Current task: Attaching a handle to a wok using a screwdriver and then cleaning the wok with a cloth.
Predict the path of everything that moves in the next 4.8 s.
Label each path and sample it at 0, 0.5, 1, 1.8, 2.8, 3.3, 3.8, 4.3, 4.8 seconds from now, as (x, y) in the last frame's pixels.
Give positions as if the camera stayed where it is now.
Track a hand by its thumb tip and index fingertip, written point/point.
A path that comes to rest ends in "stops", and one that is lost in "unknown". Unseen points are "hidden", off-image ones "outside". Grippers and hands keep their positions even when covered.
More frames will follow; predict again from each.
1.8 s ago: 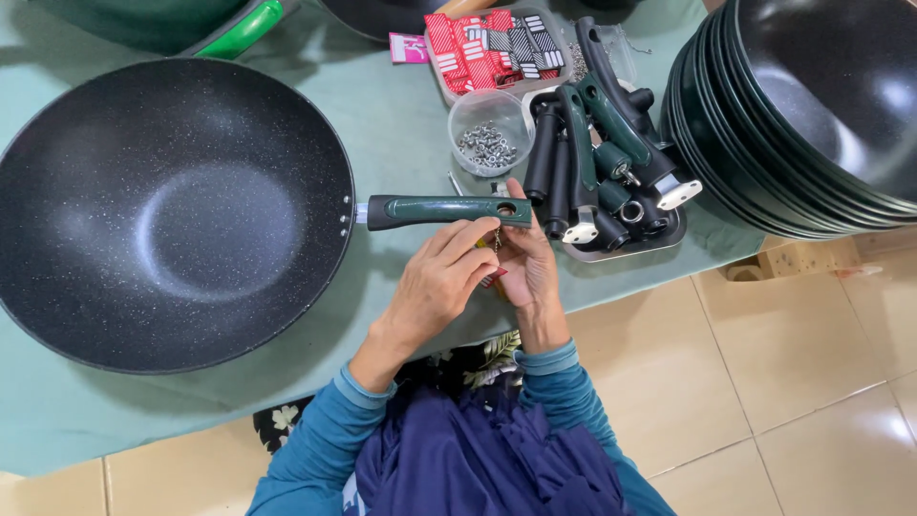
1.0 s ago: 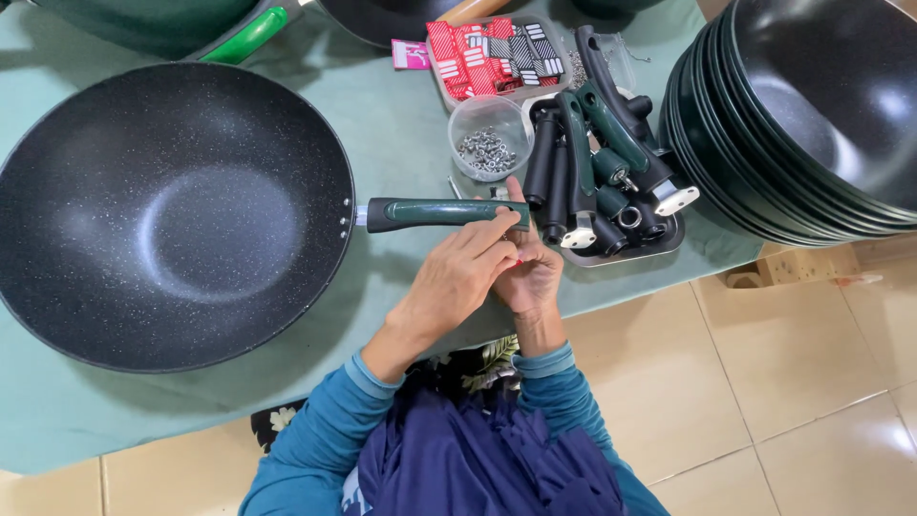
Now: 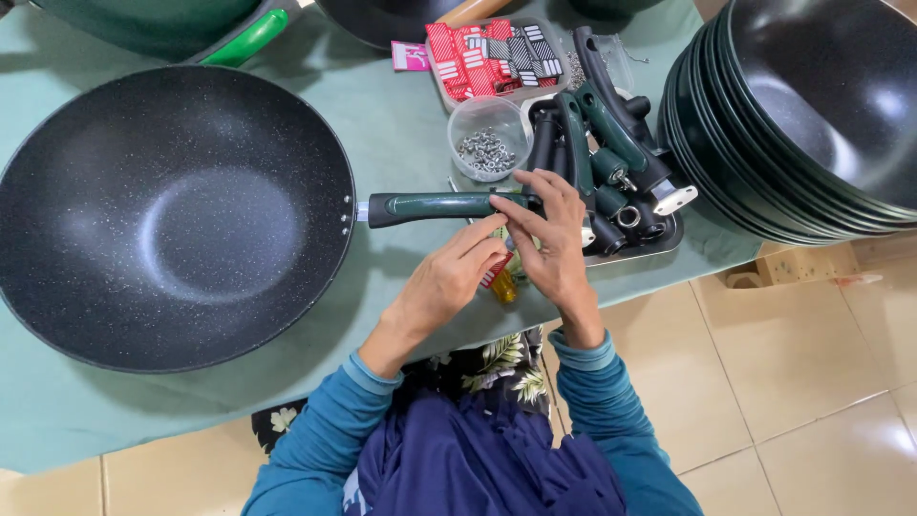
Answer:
red patterned tag on a chain: (494, 268) (487, 257) (483, 271) hidden (495, 245) hidden hidden hidden hidden
left hand: (505, 253)/(504, 249) (492, 237)/(494, 233) (492, 223)/(492, 221) (490, 208)/(498, 160) (501, 213)/(508, 192) (498, 219)/(505, 211) (499, 223)/(501, 220) stops
right hand: (504, 216)/(495, 196) (494, 210)/(498, 202) (504, 218)/(506, 213) (499, 216)/(505, 209) (506, 207)/(500, 205) (508, 217)/(506, 221) (509, 224)/(510, 224) (515, 215)/(512, 212) (512, 215)/(516, 206)

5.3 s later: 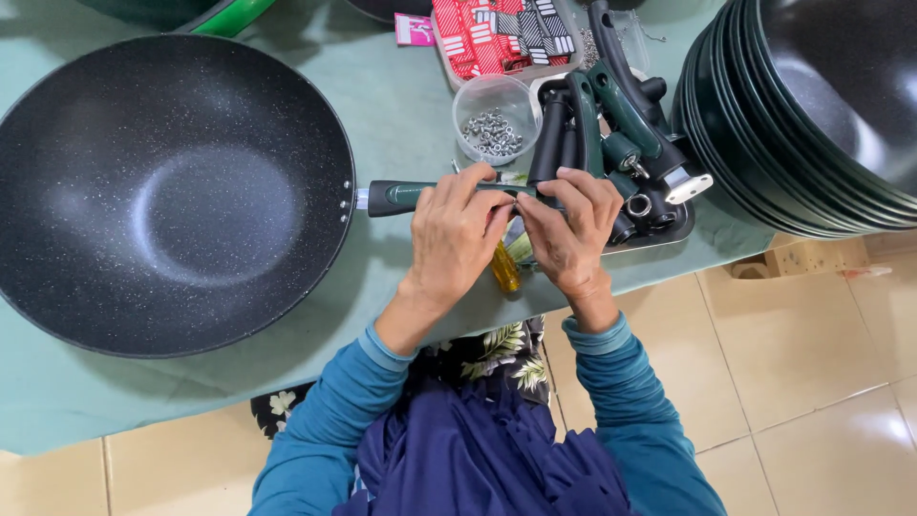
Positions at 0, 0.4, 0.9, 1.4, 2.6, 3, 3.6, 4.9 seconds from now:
red patterned tag on a chain: hidden hidden hidden (498, 240) (474, 232) (457, 232) stops
green and white patterned cloth: (520, 244) (520, 244) (520, 244) (520, 244) (520, 244) (520, 244) (515, 238) (494, 161)
left hand: (506, 202)/(503, 202) (506, 201)/(502, 202) (506, 203)/(500, 199) (505, 195)/(500, 193) (450, 233)/(451, 227) (497, 261)/(499, 249) (502, 261)/(501, 249) (378, 213)/(389, 194)
right hand: (518, 202)/(520, 197) (515, 202)/(520, 200) (518, 196)/(520, 199) (515, 192)/(518, 195) (523, 206)/(534, 185) (528, 260)/(523, 245) (531, 264)/(523, 248) (508, 192)/(527, 137)

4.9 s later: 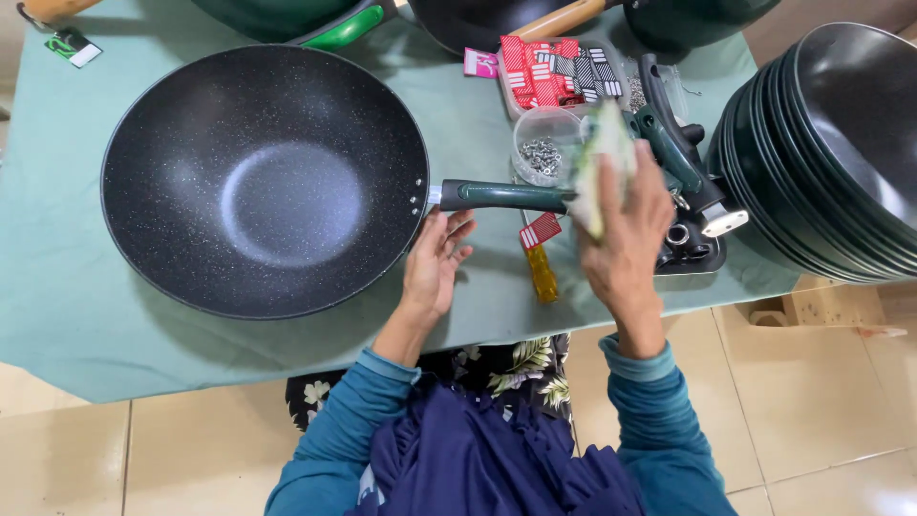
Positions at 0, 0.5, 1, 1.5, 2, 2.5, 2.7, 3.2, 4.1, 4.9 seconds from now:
green and white patterned cloth: (602, 165) (435, 190) (492, 189) (485, 190) (432, 189) (491, 200) (449, 197) (526, 199) (517, 194) (511, 209)
right hand: (572, 205)/(602, 157) (442, 210)/(422, 182) (498, 220)/(492, 181) (492, 207)/(480, 169) (447, 216)/(413, 202) (508, 217)/(479, 220) (457, 213)/(434, 220) (545, 226)/(515, 198) (541, 215)/(505, 201) (511, 219)/(485, 179)

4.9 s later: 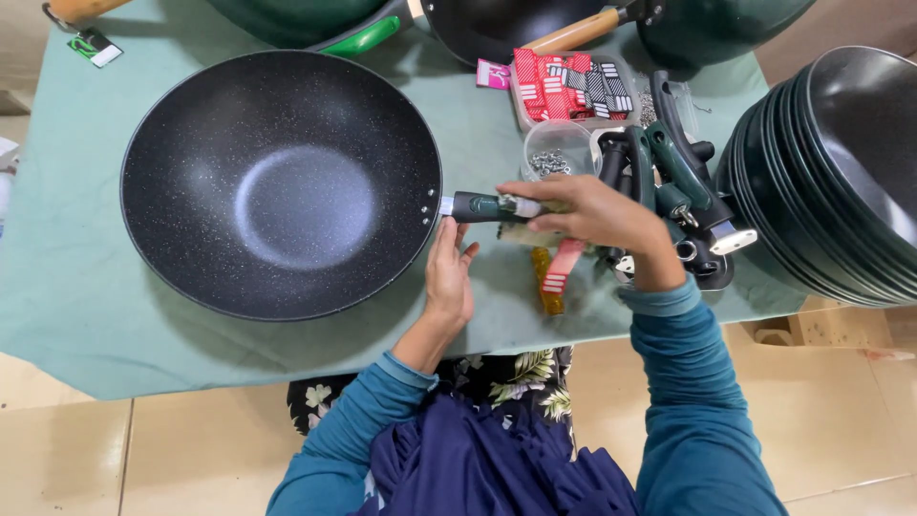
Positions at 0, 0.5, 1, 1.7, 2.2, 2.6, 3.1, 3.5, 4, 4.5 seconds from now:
black speckled wok with dark green handle: (281, 185) (285, 178) (280, 184) (282, 184) (281, 184) (291, 182) (307, 188) (317, 192) (374, 208) (385, 207)
red patterned tag on a chain: (562, 267) (562, 267) (562, 267) (562, 267) (562, 267) (545, 316) (524, 377) (380, 426) outside (25, 319)
green and white patterned cloth: (527, 218) (529, 227) (461, 203) (455, 201) (501, 209) (508, 237) (414, 198) (399, 232) (371, 310) (368, 192)
left hand: (448, 224)/(454, 210) (443, 224)/(456, 214) (437, 220)/(450, 206) (439, 221)/(447, 205) (442, 222)/(448, 203) (444, 236)/(454, 221) (433, 279)/(447, 269) (402, 303)/(424, 301) (235, 338)/(252, 314) (203, 235)/(220, 239)
right hand: (523, 228)/(498, 187) (544, 251)/(515, 241) (475, 222)/(449, 228) (464, 227)/(435, 200) (517, 233)/(489, 213) (523, 257)/(495, 242) (429, 226)/(396, 200) (400, 252)/(401, 244) (362, 337)/(356, 316) (384, 228)/(349, 195)

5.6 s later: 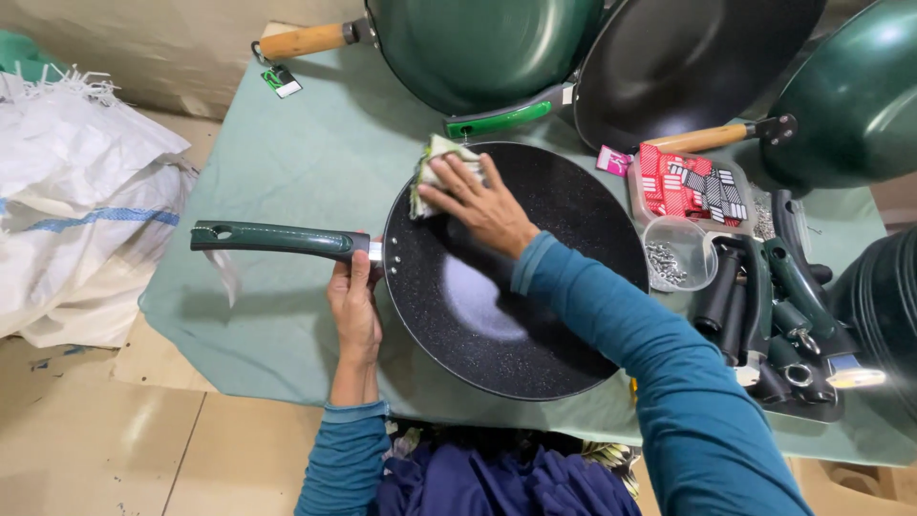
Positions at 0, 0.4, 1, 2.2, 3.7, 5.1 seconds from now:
black speckled wok with dark green handle: (516, 271) (519, 267) (519, 263) (517, 247) stops
red patterned tag on a chain: (225, 275) (248, 261) (253, 268) (262, 274) (257, 272) (267, 277)
green and white patterned cloth: (443, 175) (454, 202) (544, 260) (430, 284) (556, 313) (463, 137)
right hand: (448, 210)/(419, 188) (462, 234)/(431, 221) (538, 280)/(527, 259) (441, 318)/(413, 270) (572, 330)/(534, 330) (484, 176)/(440, 142)

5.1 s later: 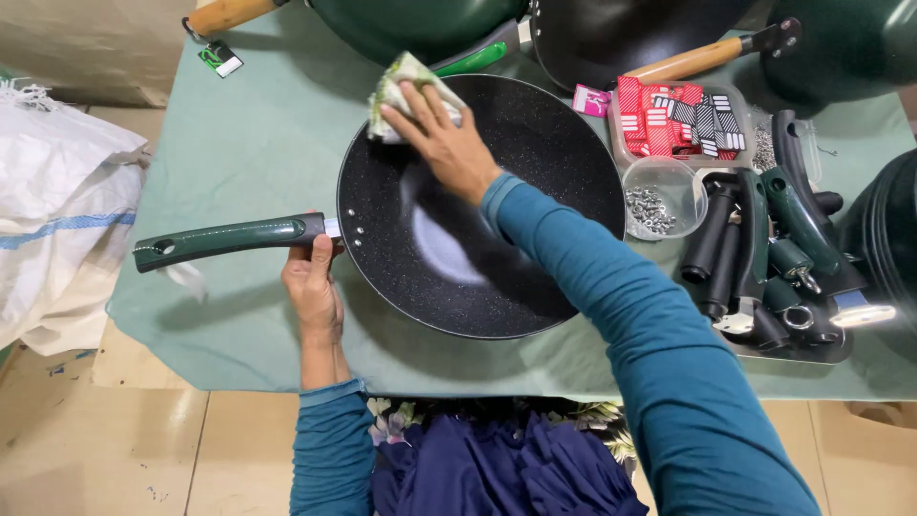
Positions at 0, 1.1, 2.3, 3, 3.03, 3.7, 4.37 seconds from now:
black speckled wok with dark green handle: (481, 206) (480, 203) (480, 202) (476, 201) (476, 201) (490, 147) (498, 116)
red patterned tag on a chain: (188, 280) (180, 278) (190, 271) (191, 261) (191, 261) (197, 229) (194, 154)
green and white patterned cloth: (410, 97) (434, 237) (456, 201) (506, 78) (509, 80) (582, 18) (662, 91)
left hand: (323, 237)/(313, 217) (323, 229)/(316, 219) (325, 227)/(315, 217) (320, 231)/(312, 210) (319, 230)/(311, 209) (326, 195)/(320, 182) (325, 164)/(329, 173)
right hand: (441, 138)/(384, 106) (437, 283)/(412, 253) (457, 266)/(426, 209) (540, 103)/(519, 57) (536, 105)/(527, 67) (601, 43)/(607, 14) (686, 104)/(697, 105)

